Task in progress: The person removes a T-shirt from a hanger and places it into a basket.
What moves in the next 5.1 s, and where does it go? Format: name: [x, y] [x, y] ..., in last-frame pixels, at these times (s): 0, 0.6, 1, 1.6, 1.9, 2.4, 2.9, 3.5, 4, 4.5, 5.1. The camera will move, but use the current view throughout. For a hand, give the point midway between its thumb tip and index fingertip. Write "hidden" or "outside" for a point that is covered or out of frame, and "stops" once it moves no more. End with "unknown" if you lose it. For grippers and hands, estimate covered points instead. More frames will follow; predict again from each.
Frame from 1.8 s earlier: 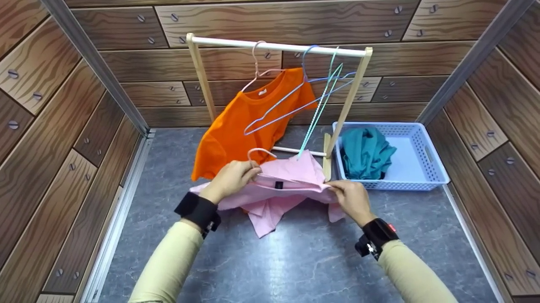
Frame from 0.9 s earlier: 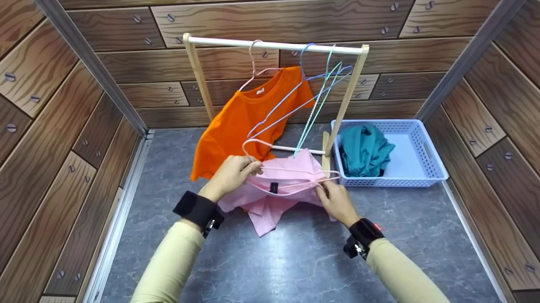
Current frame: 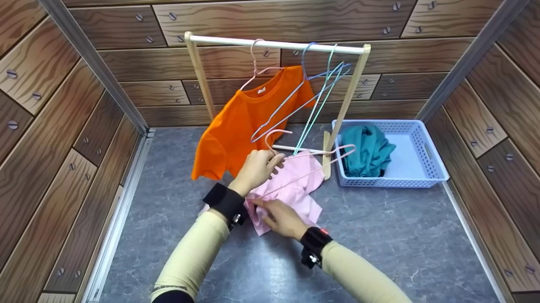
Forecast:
pink T-shirt: [287, 190] [283, 194] [270, 205] [270, 205] [270, 205] [270, 205] [270, 205] [270, 205] [265, 203] [286, 214] [285, 221]
pink wire hanger: [291, 166] [291, 170] [278, 172] [272, 170] [238, 171] [241, 131] [274, 88] [288, 95] [283, 94] stops
left hand: [291, 165] [294, 167] [282, 168] [281, 164] [248, 165] [246, 124] [275, 84] [279, 105] [248, 156] [256, 184] [267, 190]
right hand: [266, 211] [260, 226] [285, 215] [298, 215] [308, 215] [309, 214] [312, 215] [308, 216] [284, 217] [322, 222] [306, 216]

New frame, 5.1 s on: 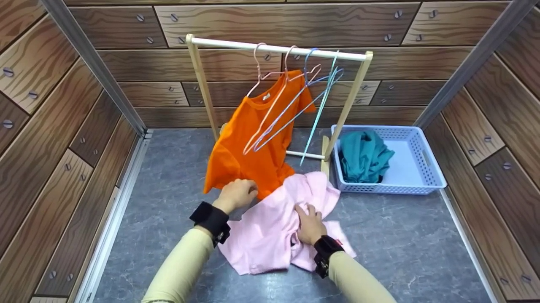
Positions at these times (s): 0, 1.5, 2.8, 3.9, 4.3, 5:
pink T-shirt: [283, 226] [314, 229] [402, 129] [393, 155] [390, 164] [392, 171]
light blue plastic basket: [391, 160] [391, 160] [391, 160] [383, 166] stops
left hand: [266, 195] [262, 196] [265, 194] [264, 193] [255, 173] [241, 123]
right hand: [303, 221] [324, 225] [432, 130] unknown

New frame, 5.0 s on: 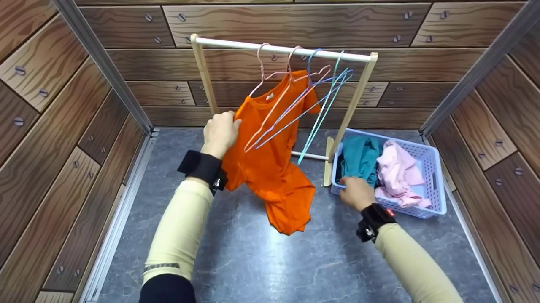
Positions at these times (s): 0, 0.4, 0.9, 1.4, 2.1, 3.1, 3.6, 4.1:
orange T-shirt: [265, 151] [265, 150] [252, 149] [224, 168] [212, 210] [273, 213] [270, 218] [270, 219]
pink wire hanger: [263, 80] [262, 77] [251, 70] [213, 97] [213, 169] [285, 169] [277, 180] [267, 181]
left hand: [247, 124] [244, 117] [225, 110] [185, 135] [180, 184] [263, 177] [276, 186] [261, 186]
right hand: [348, 190] [339, 194] [337, 197] [331, 202] [311, 196] [330, 187] [317, 193] [334, 195]

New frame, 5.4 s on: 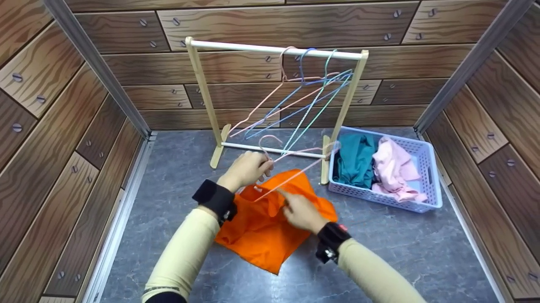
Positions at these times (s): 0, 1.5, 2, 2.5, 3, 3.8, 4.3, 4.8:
orange T-shirt: [270, 221] [266, 222] [266, 222] [266, 222] [266, 222] [261, 222] [282, 223] [282, 226]
pink wire hanger: [283, 168] [221, 171] [207, 140] [233, 101] [246, 82] [254, 96] stops
left hand: [281, 171] [230, 170] [218, 142] [240, 98] [253, 76] [234, 116] [205, 154] [230, 186]
right hand: [287, 201] [301, 209] [305, 210] [308, 210] [310, 211] [288, 221] [309, 211] [283, 221]

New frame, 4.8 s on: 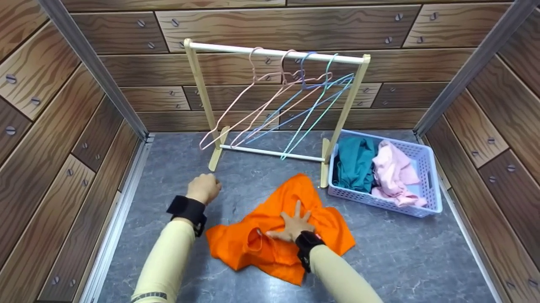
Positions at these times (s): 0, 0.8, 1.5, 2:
orange T-shirt: [282, 231] [288, 230] [350, 169] [414, 148]
left hand: [229, 190] [241, 195] [239, 195] [236, 199]
right hand: [283, 225] [311, 216] [369, 158] [427, 146]

